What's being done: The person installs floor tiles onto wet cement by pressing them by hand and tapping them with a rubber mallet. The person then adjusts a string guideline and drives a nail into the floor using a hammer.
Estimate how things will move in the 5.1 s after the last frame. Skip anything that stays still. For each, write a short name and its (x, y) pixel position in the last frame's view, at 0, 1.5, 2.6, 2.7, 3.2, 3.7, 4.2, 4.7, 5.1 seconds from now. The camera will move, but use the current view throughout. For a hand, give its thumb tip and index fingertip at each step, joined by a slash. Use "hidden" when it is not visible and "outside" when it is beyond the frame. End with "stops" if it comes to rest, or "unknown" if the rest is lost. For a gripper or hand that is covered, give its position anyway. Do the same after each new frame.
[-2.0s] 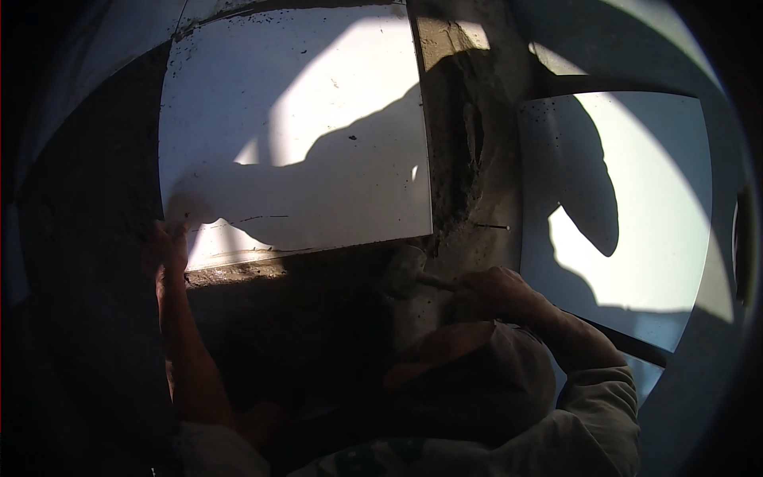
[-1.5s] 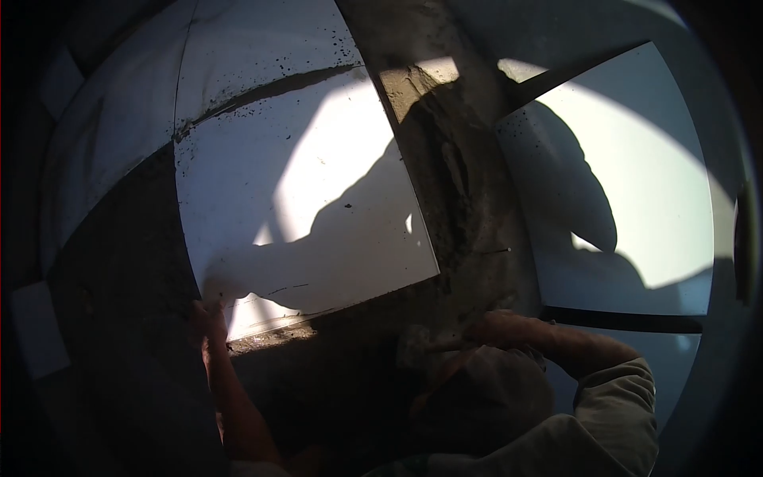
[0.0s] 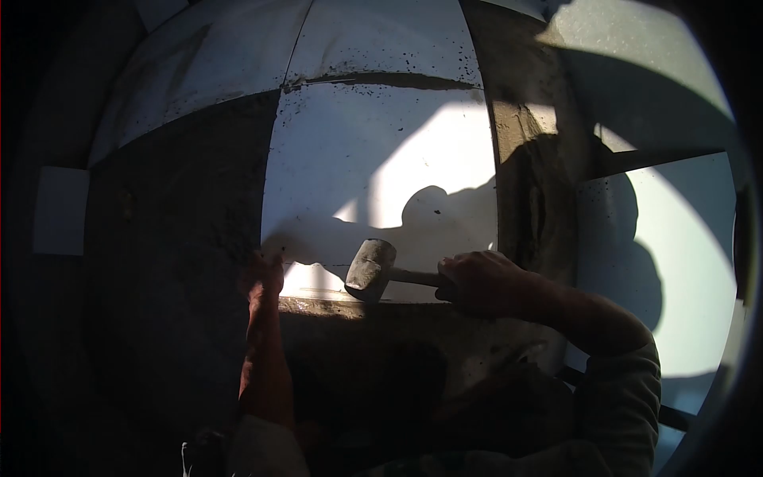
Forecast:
rubber mallet with wooden handle: (393, 274) (244, 168) (368, 218) (373, 211) (390, 201) (392, 205) (388, 202) stops
left hand: (281, 256)/(259, 254) (279, 257)/(261, 260) (287, 256)/(269, 261) (286, 255)/(268, 261) (284, 253)/(263, 258) (310, 233)/(283, 216) (326, 192)/(308, 172) (340, 167)/(320, 147) (338, 168)/(312, 151)
right hand: (443, 290)/(446, 273) (281, 171)/(282, 168) (399, 247)/(409, 242) (403, 242)/(413, 235) (419, 225)/(426, 211) (423, 227)/(428, 208) (414, 220)/(419, 206) (396, 209)/(402, 197) (391, 206)/(397, 191)

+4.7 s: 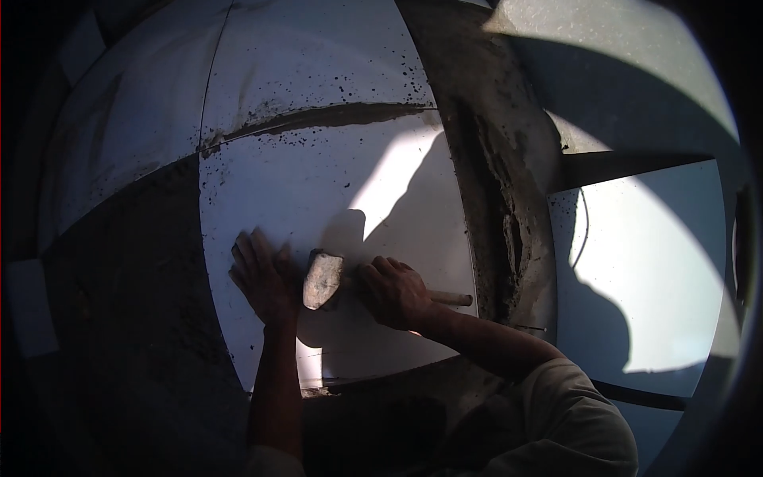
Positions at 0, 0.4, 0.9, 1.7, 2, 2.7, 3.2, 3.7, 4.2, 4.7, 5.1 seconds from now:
right hand: (362, 292)/(366, 277) (356, 289)/(359, 272) (354, 295)/(358, 272) (359, 248)/(361, 235) (363, 224)/(368, 209) (217, 168)/(227, 135) (283, 152)/(267, 149) (357, 136)/(384, 112) (507, 118)/(523, 108) (283, 149)/(302, 108) (232, 151)/(249, 114)

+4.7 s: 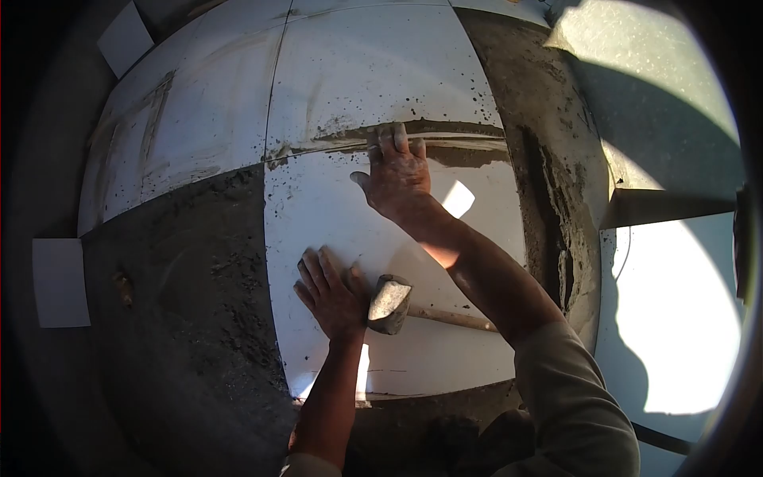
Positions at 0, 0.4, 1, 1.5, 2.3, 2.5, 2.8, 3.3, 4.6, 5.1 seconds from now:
right hand: (357, 173)/(377, 132) (303, 168)/(320, 131) (553, 138)/(576, 126) (348, 190)/(368, 150) (367, 165)/(386, 132) (389, 147)/(405, 122) (535, 138)/(550, 129) (545, 170)/(562, 154) (467, 174)/(487, 143) (510, 124)/(524, 111)

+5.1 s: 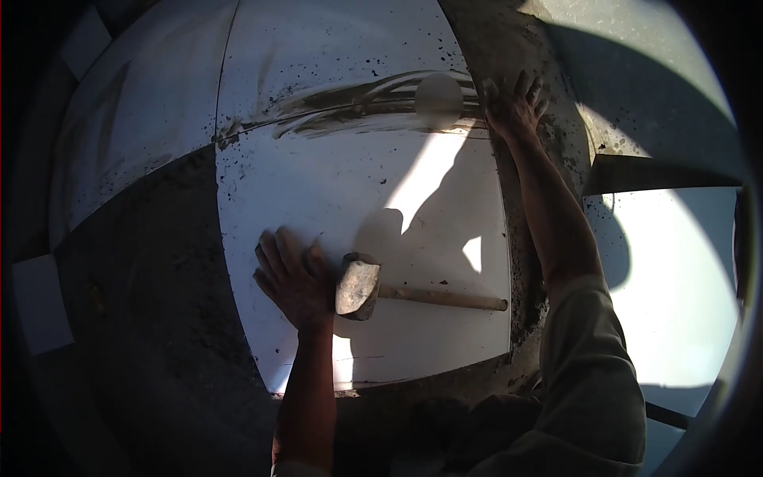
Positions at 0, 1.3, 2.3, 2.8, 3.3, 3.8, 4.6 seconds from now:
left hand: (313, 247)/(278, 233) (233, 368)/(221, 362) (231, 368)/(223, 372) (233, 365)/(234, 372) (206, 377)/(216, 380) (253, 380)/(260, 386) (341, 386)/(350, 395)
right hand: (483, 82)/(499, 70) (495, 207)/(513, 171) (518, 234)/(536, 204) (518, 236)/(535, 207) (523, 235)/(538, 205) (524, 225)/(530, 197) (524, 241)/(530, 221)

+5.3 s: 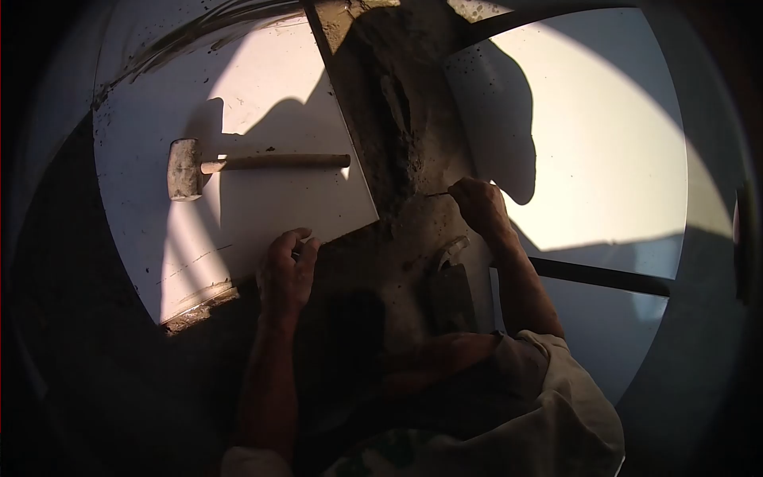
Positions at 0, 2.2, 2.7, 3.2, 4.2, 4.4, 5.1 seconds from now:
metal claw hammer: (449, 255) (497, 238) (541, 255) hidden hidden hidden hidden
left hand: (312, 241)/(303, 234) (451, 179)/(450, 149) unknown
right hand: (451, 188)/(457, 187) (479, 231)/(478, 218) (547, 283)/(551, 275) unknown

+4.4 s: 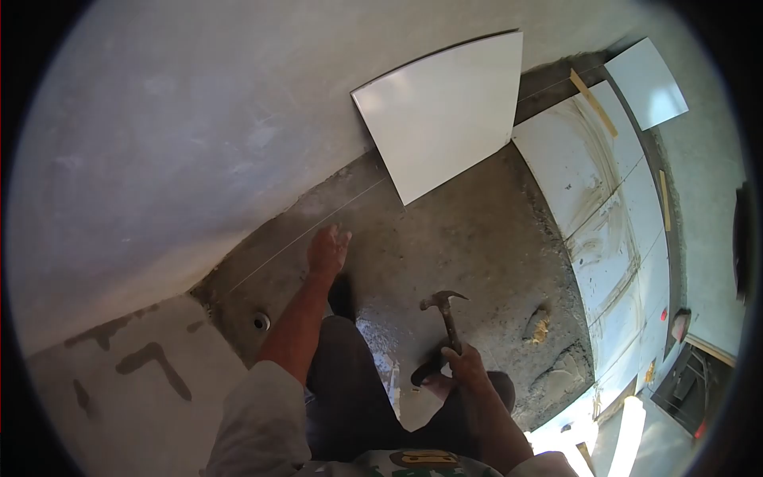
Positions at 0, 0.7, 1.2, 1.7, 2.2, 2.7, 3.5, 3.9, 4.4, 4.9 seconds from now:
metal claw hammer: (451, 326) (408, 288) (399, 281) (400, 275) (377, 214) (383, 271) (390, 275) stops
long steel nail: hidden (367, 155) hidden hidden hidden (381, 194) (380, 191) (378, 193) (377, 191) (368, 201)
left hand: (348, 235)/(337, 226) (377, 168)/(371, 162) (375, 163)/(374, 158) (374, 168)/(373, 160) (361, 161)/(362, 161) (369, 174)/(363, 175) (384, 204)/(371, 204) (376, 205)/(368, 204) (364, 192)/(361, 192) (364, 189)/(363, 195)
right hand: (443, 348)/(448, 353) (402, 305)/(411, 309) (396, 298)/(405, 300) (396, 291)/(406, 294) (372, 233)/(380, 231) (381, 282)/(389, 284) (391, 269)/(398, 274) (387, 248)/(393, 250) (374, 201)/(380, 196) (378, 208)/(377, 199)

